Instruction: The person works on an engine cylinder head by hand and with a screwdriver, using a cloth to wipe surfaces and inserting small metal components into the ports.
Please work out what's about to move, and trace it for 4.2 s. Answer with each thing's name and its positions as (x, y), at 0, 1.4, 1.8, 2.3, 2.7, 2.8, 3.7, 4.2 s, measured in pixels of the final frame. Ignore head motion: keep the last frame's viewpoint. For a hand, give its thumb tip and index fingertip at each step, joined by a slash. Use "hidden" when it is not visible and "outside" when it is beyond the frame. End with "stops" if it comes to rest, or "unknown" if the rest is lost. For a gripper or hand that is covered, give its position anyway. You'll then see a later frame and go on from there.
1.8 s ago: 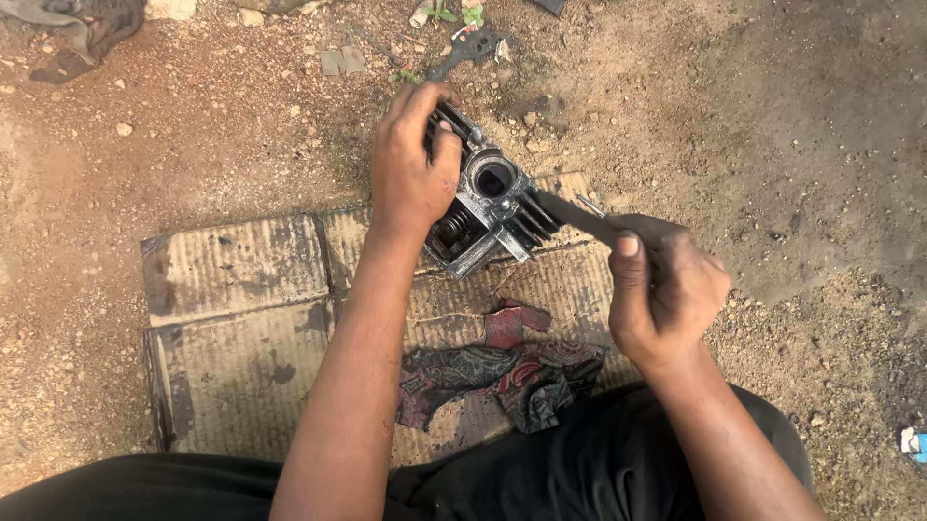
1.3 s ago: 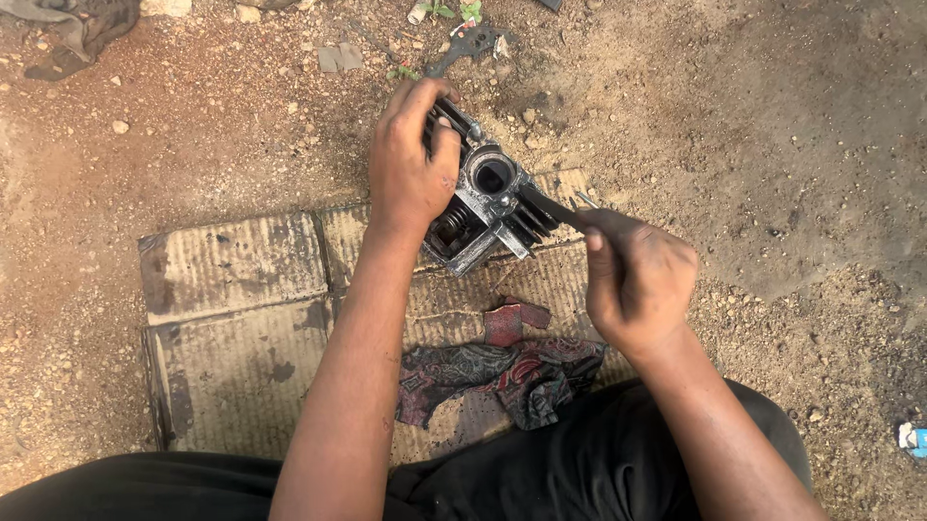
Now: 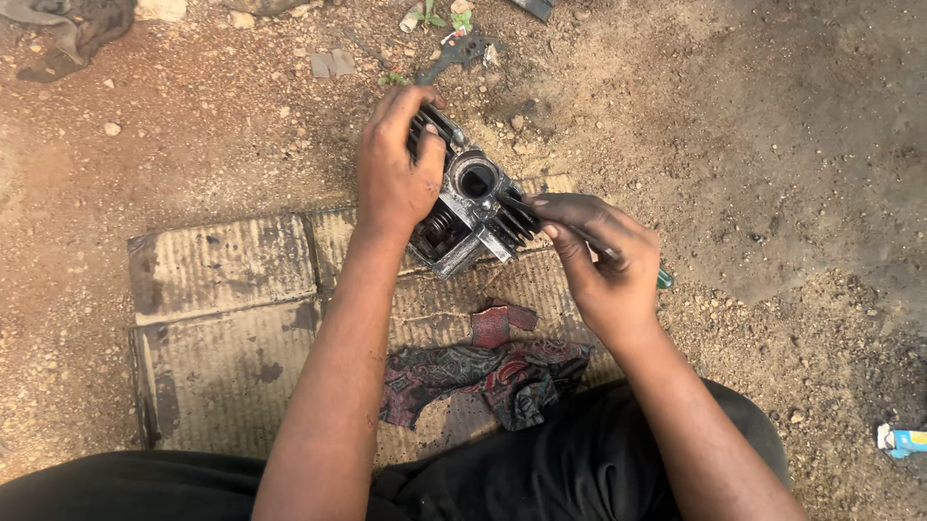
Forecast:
flat grey metal blade with a hole: (568, 230) (532, 244) (536, 242) (532, 240) (531, 241) (532, 245) (510, 265) (504, 265)
left hand: (427, 130)/(437, 105) (394, 144)/(406, 139) (525, 293)/(519, 233) (527, 263)/(519, 210) (516, 248)/(519, 213) (512, 247)/(520, 211) (494, 252)/(499, 243) (490, 242)/(496, 233)
right hand: (544, 225)/(540, 214) (528, 234)/(516, 218) (523, 244)/(522, 205) (521, 252)/(529, 204) (517, 238)/(521, 208) (521, 242)/(520, 210) (618, 180)/(621, 172) (529, 321)/(518, 278)

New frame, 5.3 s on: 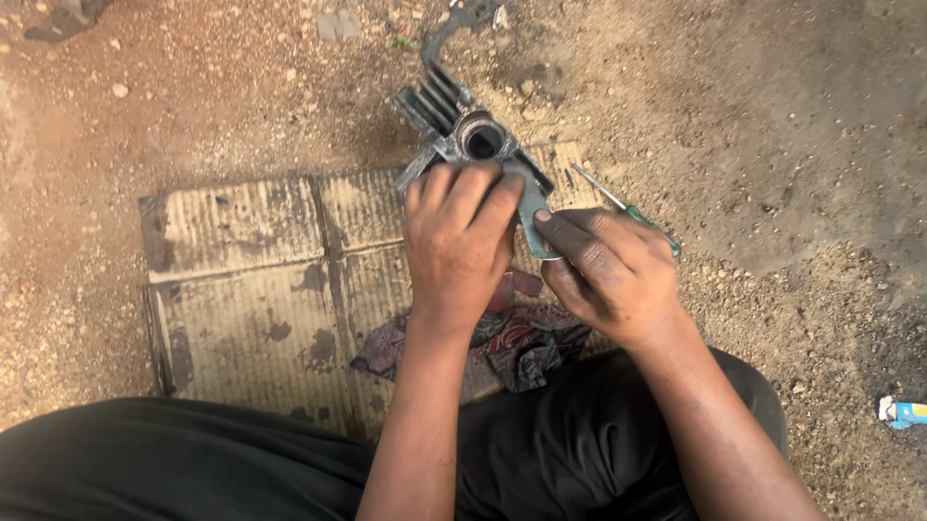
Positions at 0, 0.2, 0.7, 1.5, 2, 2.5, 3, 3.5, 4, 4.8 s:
flat grey metal blade with a hole: (532, 211) (529, 209) (533, 205) (515, 200) (510, 196) (514, 196) (514, 196) (517, 194) (520, 194) (520, 204)
green-handled screwdriver: (627, 210) (627, 210) (627, 210) (627, 210) (615, 189) (710, 133) (665, 131) (681, 91) (579, 390) (626, 365)
left hand: (511, 199)/(519, 174) (514, 197)/(520, 172) (518, 200)/(516, 157) (535, 176)/(511, 149) (532, 176)/(515, 142) (534, 173)/(514, 140) (535, 176)/(515, 143) (535, 174)/(514, 143) (538, 172)/(517, 138) (535, 182)/(519, 145)
right hand: (551, 249)/(545, 216) (552, 241)/(540, 216) (541, 226)/(551, 213) (653, 156)/(672, 139) (604, 208)/(613, 197) (766, 118)/(745, 126) (656, 172)/(637, 144) (693, 138)/(670, 96) (592, 376)/(596, 368) (628, 357)/(640, 354)

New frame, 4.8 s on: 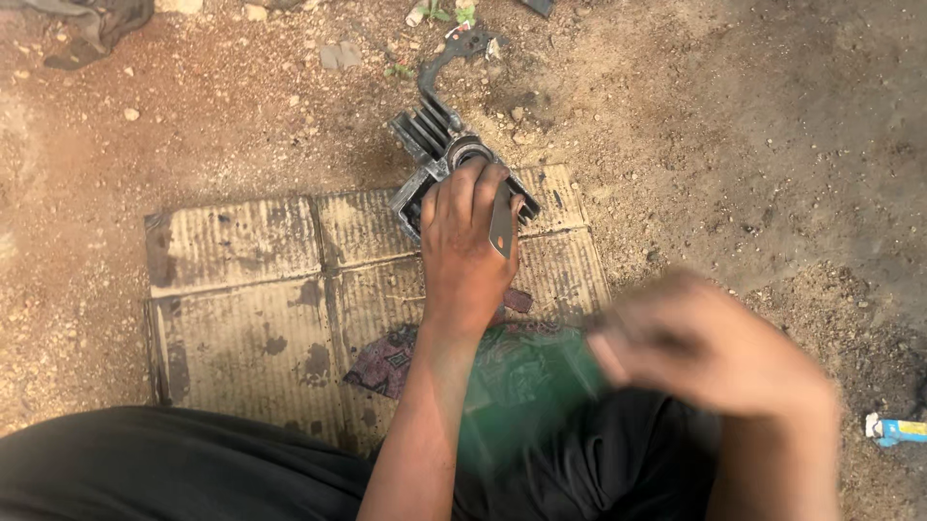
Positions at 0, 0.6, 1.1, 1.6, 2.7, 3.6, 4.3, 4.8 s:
flat grey metal blade with a hole: (501, 220) (477, 203) (473, 208) (494, 212) (506, 208) (471, 208) (497, 222) (499, 214)
green-handled screwdriver: (591, 362) (733, 220) (754, 146) (681, 181) (625, 379) (799, 134) (749, 182) (693, 402)
right hand: (592, 354)/(606, 353) (741, 234)/(715, 263) (762, 162)/(727, 198) (686, 195)/(667, 217) (629, 347)/(640, 358) (818, 153)/(768, 191) (770, 196)/(730, 249) (661, 369)/(645, 364)

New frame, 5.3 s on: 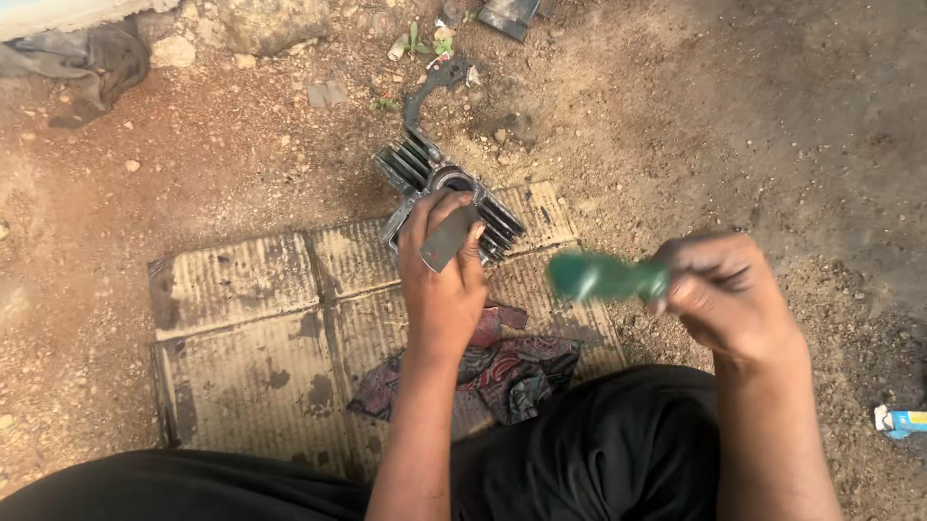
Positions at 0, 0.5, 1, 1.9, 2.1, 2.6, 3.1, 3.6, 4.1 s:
flat grey metal blade with a hole: (449, 237) (463, 251) (475, 255) (476, 246) (470, 243) (483, 241) (472, 256) (478, 257) (414, 240)
green-handled screwdriver: (659, 284) (696, 270) (635, 399) (557, 329) (541, 283) (602, 358) (569, 423) (558, 323) (778, 175)
left hand: (475, 228)/(469, 200) (484, 232)/(468, 206) (494, 233)/(471, 204) (491, 229)/(474, 200) (488, 233)/(471, 206) (484, 244)/(473, 199) (484, 239)/(470, 202) (487, 246)/(471, 212) (453, 221)/(444, 200)
right hand: (675, 297)/(667, 318) (720, 281)/(688, 290) (666, 390)/(658, 385) (570, 330)/(583, 334) (563, 304)/(591, 319) (570, 318)/(591, 330) (576, 379)/(605, 384) (565, 320)/(582, 337) (792, 199)/(742, 249)

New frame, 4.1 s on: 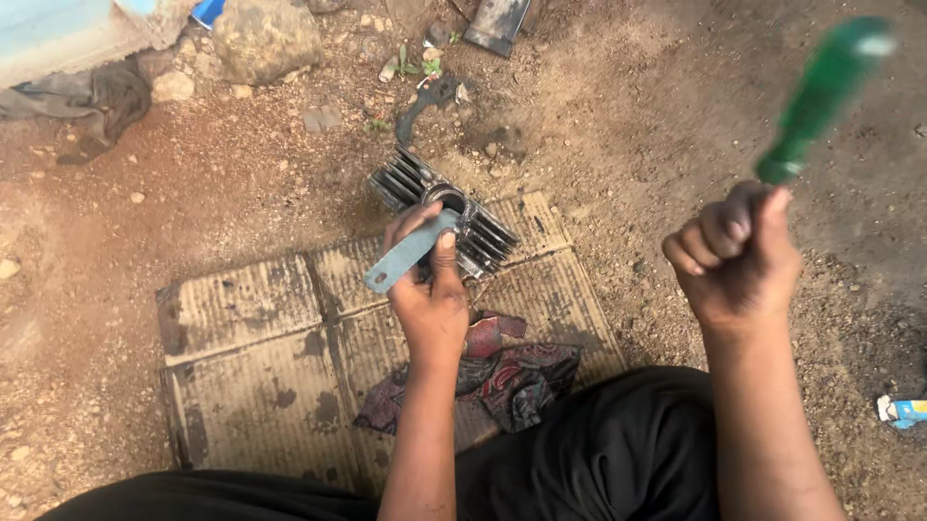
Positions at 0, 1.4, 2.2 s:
flat grey metal blade with a hole: (410, 252) (558, 252) (525, 283)
green-handled screwdriver: (775, 171) (517, 245) (519, 265)
left hand: (449, 230)/(439, 210) (523, 288)/(533, 254) (406, 258)/(376, 253)
right hand: (790, 195)/(742, 246) (531, 268)/(520, 257) (511, 282)/(509, 271)

